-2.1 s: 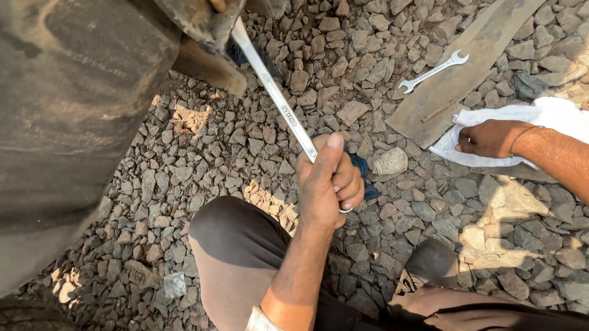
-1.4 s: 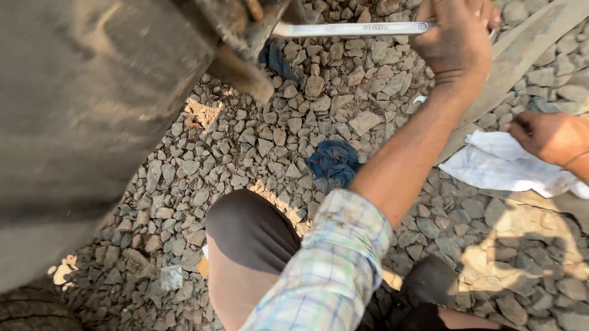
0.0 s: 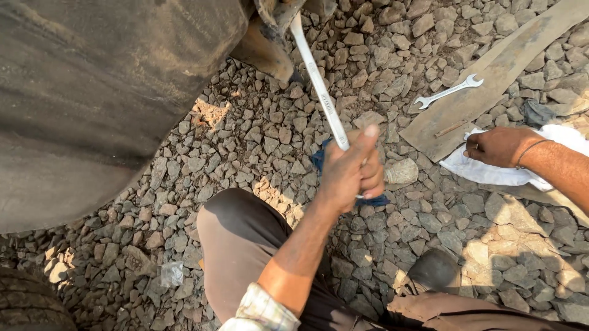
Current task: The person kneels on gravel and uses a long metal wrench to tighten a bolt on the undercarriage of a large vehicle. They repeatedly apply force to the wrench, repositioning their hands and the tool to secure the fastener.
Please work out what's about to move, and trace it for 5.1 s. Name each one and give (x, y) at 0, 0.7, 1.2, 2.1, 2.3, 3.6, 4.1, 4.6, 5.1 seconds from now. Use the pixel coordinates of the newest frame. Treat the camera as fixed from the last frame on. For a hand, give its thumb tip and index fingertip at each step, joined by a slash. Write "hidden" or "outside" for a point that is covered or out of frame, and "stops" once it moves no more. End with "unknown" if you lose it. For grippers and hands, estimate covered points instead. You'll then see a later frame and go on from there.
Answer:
long silver ring wrench: (327, 104) (338, 112) (393, 42) (306, 110) (339, 98) (385, 55) (333, 102) (328, 99) (333, 98)
left hand: (373, 127)/(363, 160) (396, 113)/(393, 148) (434, 10)/(460, 39) (343, 130)/(330, 171) (379, 116)/(369, 154) (425, 32)/(439, 70) (375, 116)/(378, 153) (362, 129)/(356, 161) (383, 118)/(376, 157)
right hand: (465, 154)/(468, 147) (493, 150)/(498, 148) (484, 136)/(491, 132) (473, 158)/(479, 153) (479, 158)/(482, 153) (495, 143)/(499, 137) (480, 149)/(483, 143) (475, 156)/(480, 150) (478, 162)/(482, 156)

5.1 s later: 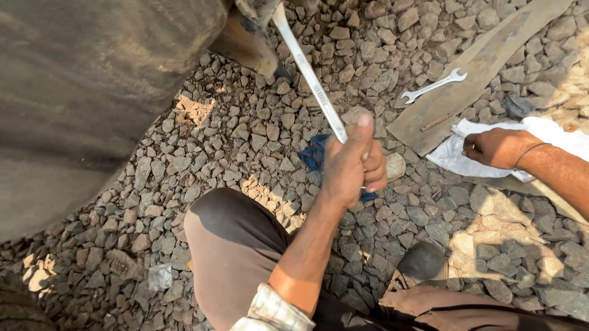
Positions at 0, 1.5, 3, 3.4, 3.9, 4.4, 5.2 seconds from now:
long silver ring wrench: (319, 94) (345, 86) (322, 93) (309, 114) (374, 16) (373, 17) (325, 98)
left hand: (370, 114)/(364, 153) (391, 89)/(396, 122) (375, 117)/(365, 153) (359, 139)/(356, 175) outside/(461, 14) (397, 132)/(394, 115) (249, 44)/(275, 21)
right hand: (463, 154)/(466, 149) (475, 111)/(480, 104) (459, 153)/(460, 149) (465, 154)/(468, 151) (508, 11)/(509, 14) (363, 34)/(382, 29) (315, 110)/(314, 106)

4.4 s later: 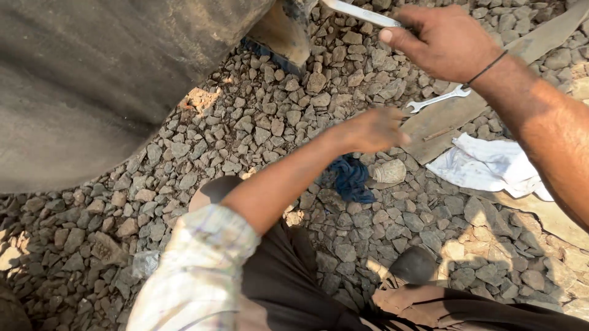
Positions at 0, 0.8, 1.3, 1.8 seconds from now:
long silver ring wrench: (398, 24) (347, 95) (347, 94) (350, 92)
left hand: (406, 138)/(403, 122) (277, 34)/(304, 15) (276, 31)/(315, 8) (277, 31)/(321, 9)
right hand: (386, 39)/(403, 37) (337, 106)/(333, 103) (343, 100)/(335, 103) (338, 105)/(338, 121)

